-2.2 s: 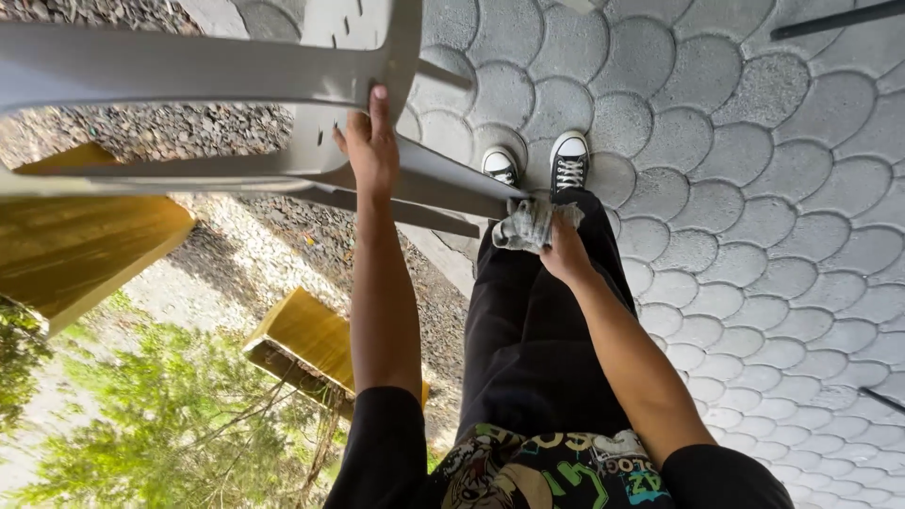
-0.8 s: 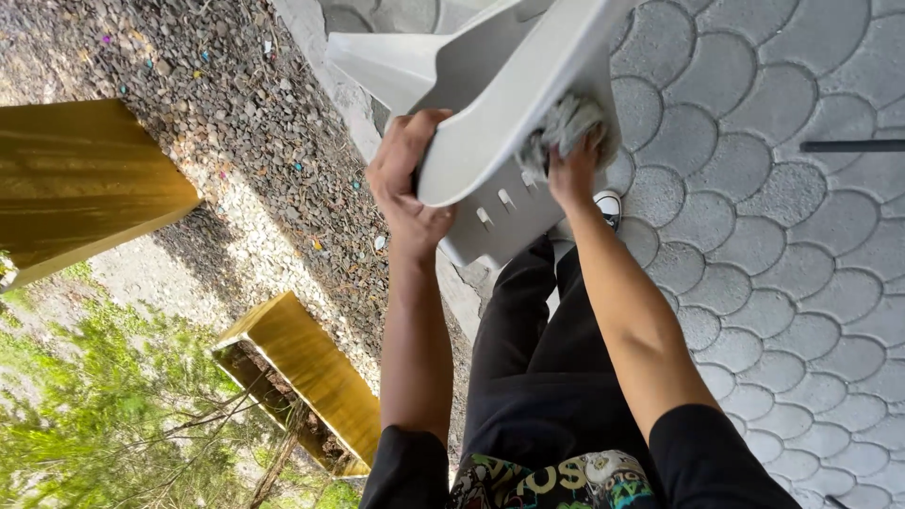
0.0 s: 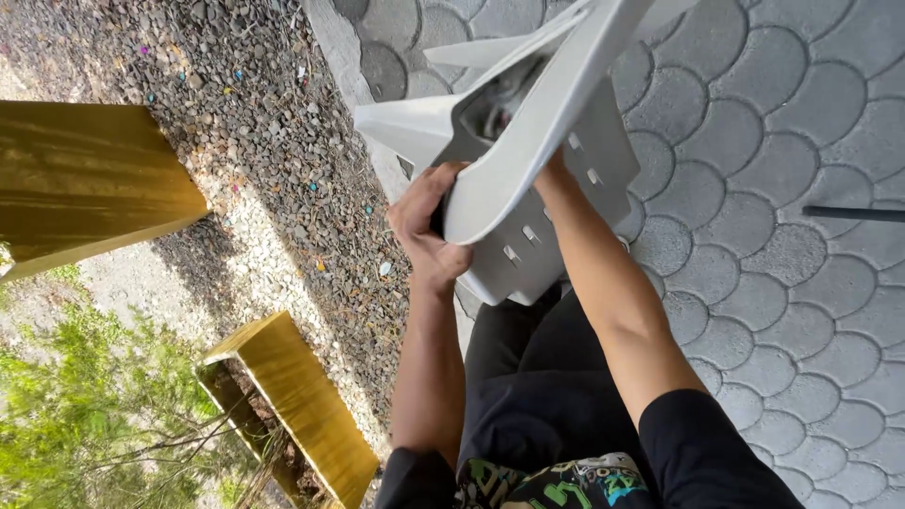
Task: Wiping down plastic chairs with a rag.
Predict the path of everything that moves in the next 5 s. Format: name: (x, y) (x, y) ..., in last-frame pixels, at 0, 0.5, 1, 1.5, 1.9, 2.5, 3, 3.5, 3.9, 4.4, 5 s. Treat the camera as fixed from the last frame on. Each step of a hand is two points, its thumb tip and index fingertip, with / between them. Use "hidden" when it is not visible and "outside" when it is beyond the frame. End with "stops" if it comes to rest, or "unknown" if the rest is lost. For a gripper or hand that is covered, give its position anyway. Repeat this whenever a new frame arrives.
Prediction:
gray plastic chair: (526, 156) (490, 156) (562, 148) (479, 276) (478, 284) (598, 383) (578, 373) (452, 294) (422, 284) (450, 345) (704, 477)
gray rag: (498, 107) (519, 194) (498, 138) (453, 90) (597, 55) (775, 207) (737, 213) (611, 157) (575, 156) (669, 255) outside
left hand: (478, 231)/(466, 167) (387, 90)/(385, 100) (402, 151)/(409, 201) (415, 201)/(371, 253) (409, 253)/(391, 265) (611, 390)/(583, 356) (587, 367)/(570, 336) (411, 222)/(403, 214) (365, 200)/(364, 193) (460, 282)/(442, 256) (671, 420)/(638, 367)
right hand: (519, 129)/(534, 99) (498, 203)/(529, 181) (466, 192)/(481, 177) (459, 160)/(436, 140) (593, 127)/(615, 76) (738, 262)/(793, 204) (702, 261)/(768, 200) (593, 216)/(645, 145) (565, 213)/(603, 147) (628, 280)/(675, 264) (901, 457)/outside

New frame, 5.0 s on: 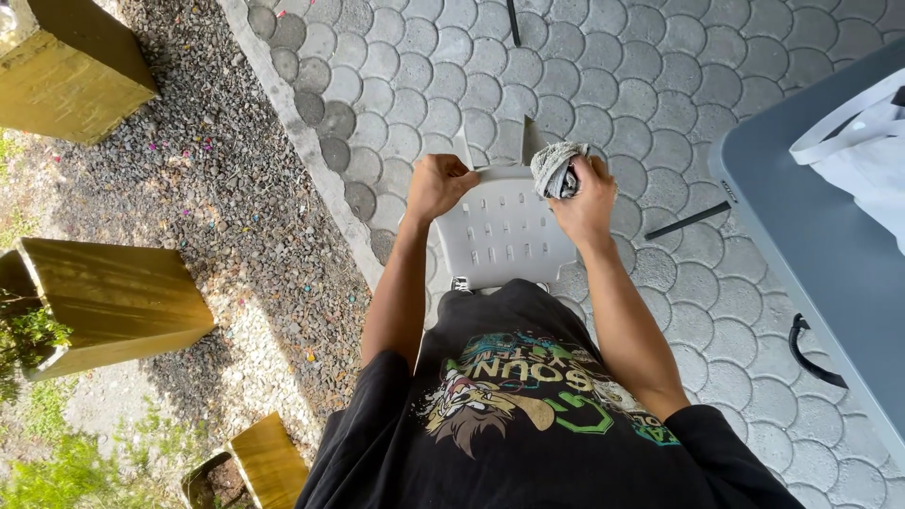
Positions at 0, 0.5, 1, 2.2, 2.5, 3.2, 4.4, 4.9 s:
gray plastic chair: (502, 215) (557, 215) (577, 211) (534, 193) (517, 183) (509, 178) (557, 187) (532, 181)
gray rag: (559, 170) (614, 172) (638, 172) (598, 152) (577, 144) (566, 137) (624, 153) (595, 143)
left hand: (474, 181)/(467, 179) (531, 177)/(522, 175) (556, 172)/(543, 171) (519, 146)/(511, 148) (502, 137)/(491, 140) (495, 131)/(480, 135) (535, 147)/(535, 153) (508, 143)/(512, 147)
right hand: (545, 180)/(561, 168) (596, 181)/(615, 174) (621, 176)/(641, 169) (573, 152)/(601, 152) (550, 143)/(579, 144) (542, 142)/(569, 138) (602, 159)/(627, 153) (569, 161)/(598, 146)

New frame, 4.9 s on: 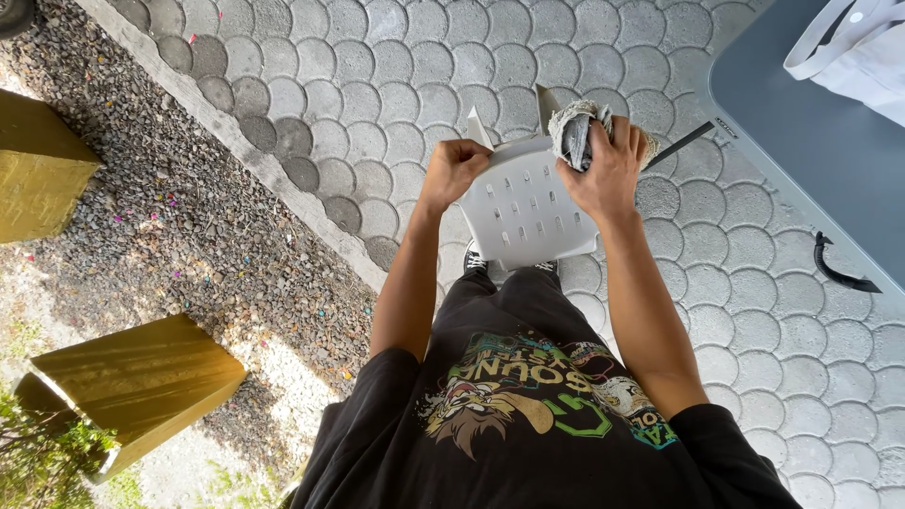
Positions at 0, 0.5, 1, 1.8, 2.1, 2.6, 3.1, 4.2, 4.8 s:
gray plastic chair: (523, 192) (492, 194) (533, 189) (534, 184) (551, 190) (580, 269) (710, 420) outside outside
gray rag: (580, 133) (548, 134) (477, 162) (618, 126) (655, 156) (668, 335) outside outside outside
left hand: (487, 160)/(493, 162) (459, 165)/(464, 164) (468, 190)/(484, 174) (468, 182)/(481, 164) (469, 191)/(470, 169) (535, 202)/(540, 190) (723, 320)/(741, 316) outside outside
right hand: (556, 157)/(584, 136) (522, 155)/(555, 143) (478, 192)/(475, 190) (591, 155)/(618, 130) (619, 181)/(651, 155) (641, 318)/(669, 335) outside outside outside

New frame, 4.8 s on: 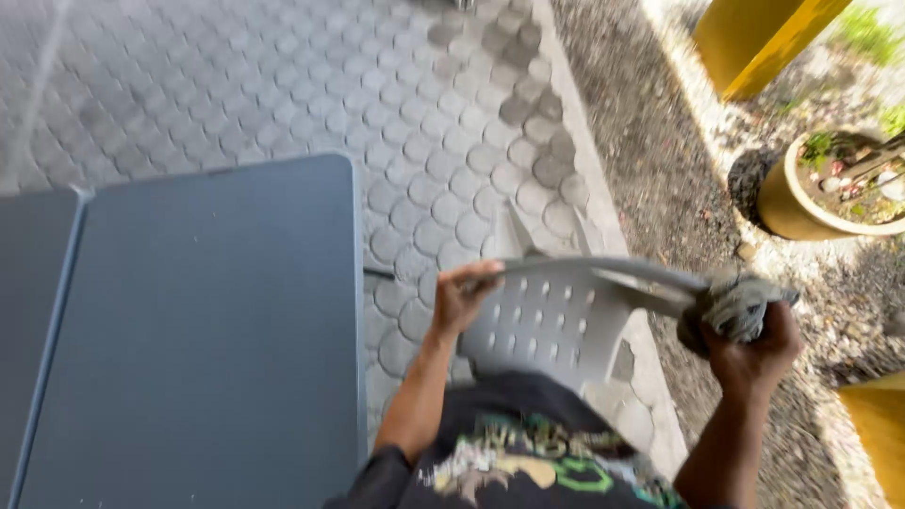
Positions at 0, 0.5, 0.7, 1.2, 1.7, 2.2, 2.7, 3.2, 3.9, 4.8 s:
gray plastic chair: (554, 304) (467, 119) (446, 65) outside outside outside outside outside outside outside
gray rag: (733, 310) (626, 88) (615, 27) outside outside outside outside outside outside outside
left hand: (495, 293)/(495, 280) (421, 108)/(413, 95) (397, 28)/(389, 12) outside outside outside outside outside outside outside
right hand: (693, 320)/(740, 297) (604, 98)/(630, 69) (606, 32)/(626, 20) outside outside outside outside outside outside outside

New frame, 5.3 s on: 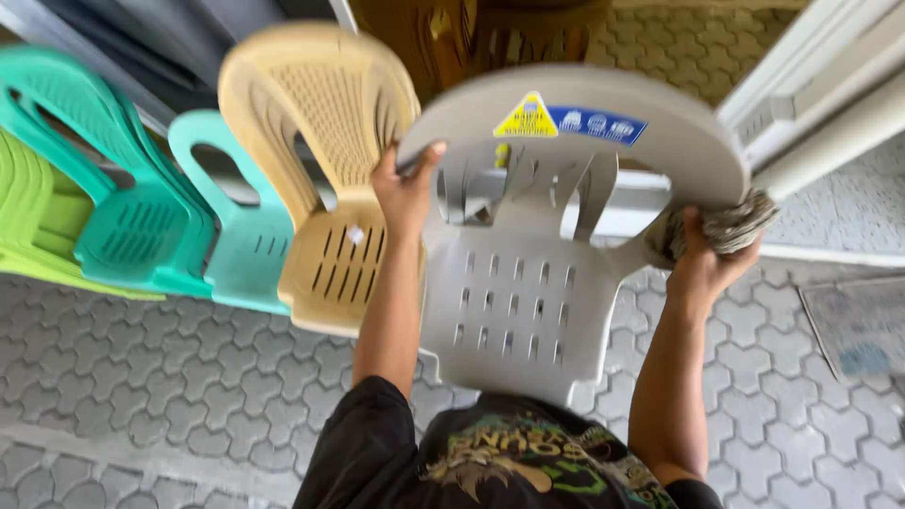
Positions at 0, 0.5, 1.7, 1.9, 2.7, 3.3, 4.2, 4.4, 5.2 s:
gray plastic chair: (520, 254) (519, 212) hidden hidden hidden hidden hidden hidden hidden
gray rag: (718, 228) (641, 167) outside outside outside outside outside outside outside
left hand: (437, 145)/(422, 149) (468, 122)/(446, 121) outside outside outside outside outside outside outside
right hand: (689, 207)/(730, 194) (619, 174)/(645, 161) outside outside outside outside outside outside outside

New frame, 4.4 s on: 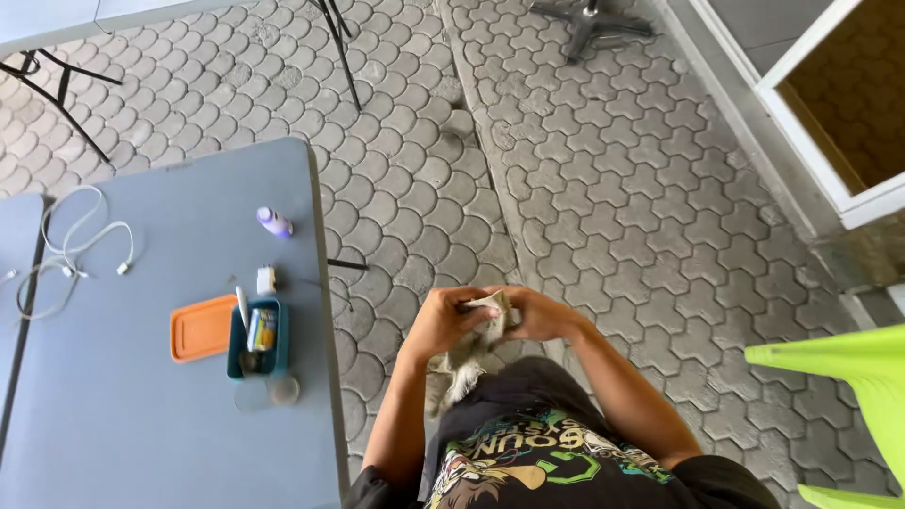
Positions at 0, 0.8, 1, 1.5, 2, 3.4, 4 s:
gray rag: (474, 339) (464, 34) (432, 23) outside outside outside outside
left hand: (489, 320)/(489, 302) (457, 48)/(459, 45) (418, 11)/(421, 14) outside outside outside outside
right hand: (496, 346)/(479, 311) (474, 6)/(478, 4) (442, 22)/(439, 10) outside outside outside outside

